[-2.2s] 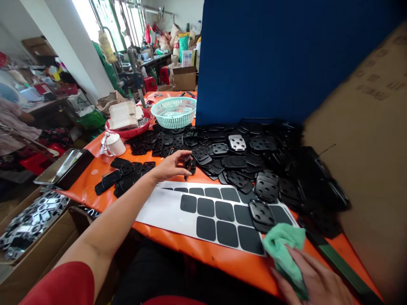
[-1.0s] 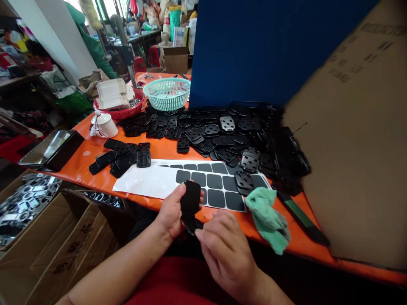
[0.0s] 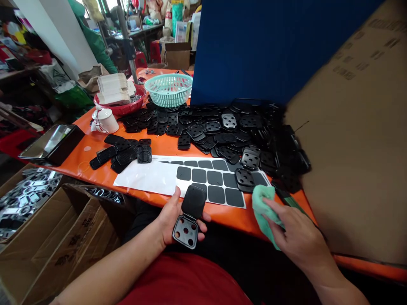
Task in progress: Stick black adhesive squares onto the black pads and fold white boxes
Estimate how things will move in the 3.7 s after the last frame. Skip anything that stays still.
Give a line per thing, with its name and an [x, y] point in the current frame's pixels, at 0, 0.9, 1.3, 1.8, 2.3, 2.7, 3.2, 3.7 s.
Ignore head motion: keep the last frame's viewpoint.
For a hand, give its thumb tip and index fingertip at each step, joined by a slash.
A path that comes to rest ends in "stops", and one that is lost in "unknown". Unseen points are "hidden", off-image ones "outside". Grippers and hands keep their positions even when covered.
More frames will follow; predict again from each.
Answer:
green cloth: [266, 212] [220, 231] [224, 244] [216, 223] [262, 225] [233, 236] [207, 245] [202, 256]
black hinged pad: [189, 216] [192, 258] [192, 264] [194, 252] [188, 235] [193, 238] [190, 239] [187, 245]
left hand: [177, 188]/[206, 213] [205, 217]/[208, 272] [209, 217]/[211, 282] [202, 211]/[211, 269] [184, 191]/[210, 242] [188, 195]/[221, 236] [192, 199]/[219, 236] [193, 201]/[217, 244]
right hand: [267, 214]/[265, 198] [206, 231]/[205, 219] [206, 229]/[212, 229] [207, 223]/[204, 209] [251, 203]/[246, 211] [228, 222]/[224, 208] [213, 237]/[204, 217] [207, 246]/[194, 224]

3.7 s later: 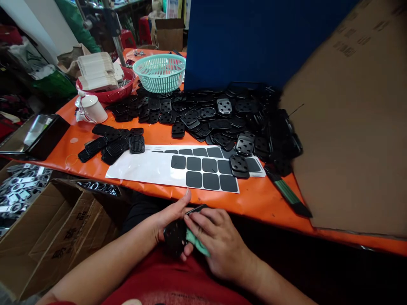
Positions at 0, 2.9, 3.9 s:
green cloth: [196, 240] [258, 199] [222, 228]
black hinged pad: [178, 130] [177, 131] [209, 188]
left hand: [187, 189]/[211, 227] [175, 132]/[176, 128] [202, 204]/[213, 187]
right hand: [201, 230]/[189, 210] [254, 191]/[258, 182] [210, 206]/[214, 191]

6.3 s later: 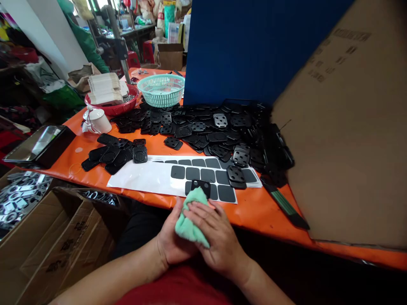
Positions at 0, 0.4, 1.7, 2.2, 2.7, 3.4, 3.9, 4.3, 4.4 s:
green cloth: [192, 219] [192, 235] hidden hidden hidden [213, 219] [217, 226] [222, 222] [212, 225]
black hinged pad: [198, 197] [198, 201] [117, 149] hidden hidden hidden hidden hidden hidden
black hinged pad: [174, 143] [174, 143] [174, 143] [175, 143] [186, 150] [204, 208] [197, 216] [190, 222] [189, 222]
left hand: [182, 196]/[204, 206] [190, 201]/[212, 216] [128, 150]/[121, 142] [175, 144]/[163, 137] [184, 155]/[184, 136] [199, 207]/[211, 198] [184, 234]/[187, 218] [189, 221]/[189, 219] [192, 222]/[190, 219]
right hand: [199, 239]/[186, 215] [203, 249]/[186, 232] unknown

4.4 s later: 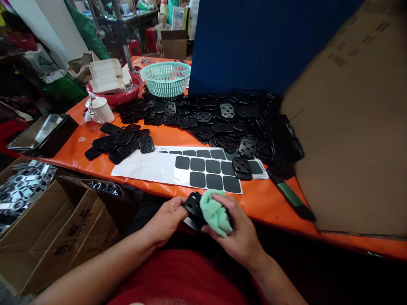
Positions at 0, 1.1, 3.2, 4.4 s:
green cloth: [216, 213] [236, 178] [236, 178] [211, 238]
black hinged pad: [194, 209] [199, 191] [210, 224] [197, 196]
green and black utility knife: [292, 197] hidden [257, 206] [295, 197]
left hand: [197, 208]/[195, 206] [202, 200]/[199, 183] [214, 248]/[212, 217] [179, 180]/[204, 188]
right hand: [206, 221]/[214, 195] [263, 181]/[274, 160] [251, 206]/[250, 202] [221, 241]/[209, 234]

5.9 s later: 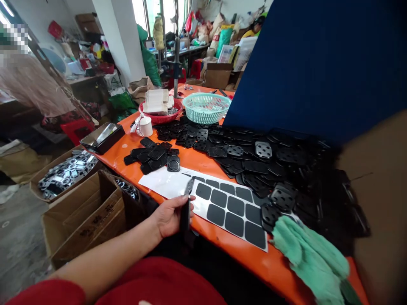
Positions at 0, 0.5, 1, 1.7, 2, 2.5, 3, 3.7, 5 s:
black hinged pad: [187, 203] [191, 183] [191, 158] [196, 163] [196, 163] [196, 163] [196, 163] [196, 163] [207, 153]
white sheet of black adhesive squares: [202, 202] [202, 202] [202, 202] [194, 208] [198, 206] [211, 209] [211, 218] [207, 215] [199, 202]
black adhesive square: [203, 191] [203, 191] [203, 191] [200, 201] [208, 202] [209, 199] [205, 199] [206, 188] [253, 203]
left hand: [188, 196]/[193, 198] [197, 186]/[196, 181] [201, 167]/[196, 153] [184, 217]/[193, 215] [190, 217]/[197, 213] [209, 215]/[209, 193] [208, 209]/[209, 213] [198, 197]/[203, 193] [213, 152]/[211, 148]

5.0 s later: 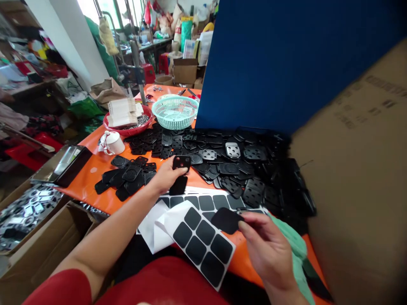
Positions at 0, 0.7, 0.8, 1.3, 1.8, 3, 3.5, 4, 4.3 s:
black hinged pad: [180, 174] [202, 257] [202, 257] [202, 263] [201, 265] [200, 266] [201, 265] [202, 270] [189, 260]
black adhesive square: [227, 220] [211, 244] [209, 243] [205, 242] [205, 244] [203, 244] [203, 244] [204, 253] [191, 245]
left hand: [186, 169]/[184, 164] [204, 267]/[212, 238] [205, 270]/[213, 239] [206, 273]/[212, 239] [206, 274]/[213, 241] [205, 275]/[211, 240] [208, 276]/[213, 243] [210, 280]/[212, 249] [204, 247]/[195, 237]
right hand: [241, 222]/[243, 218] [220, 237]/[222, 236] [218, 236]/[221, 235] [214, 236]/[217, 235] [213, 236]/[217, 237] [210, 236]/[213, 235] [213, 237]/[213, 239] [213, 241]/[211, 242] [208, 235]/[201, 233]

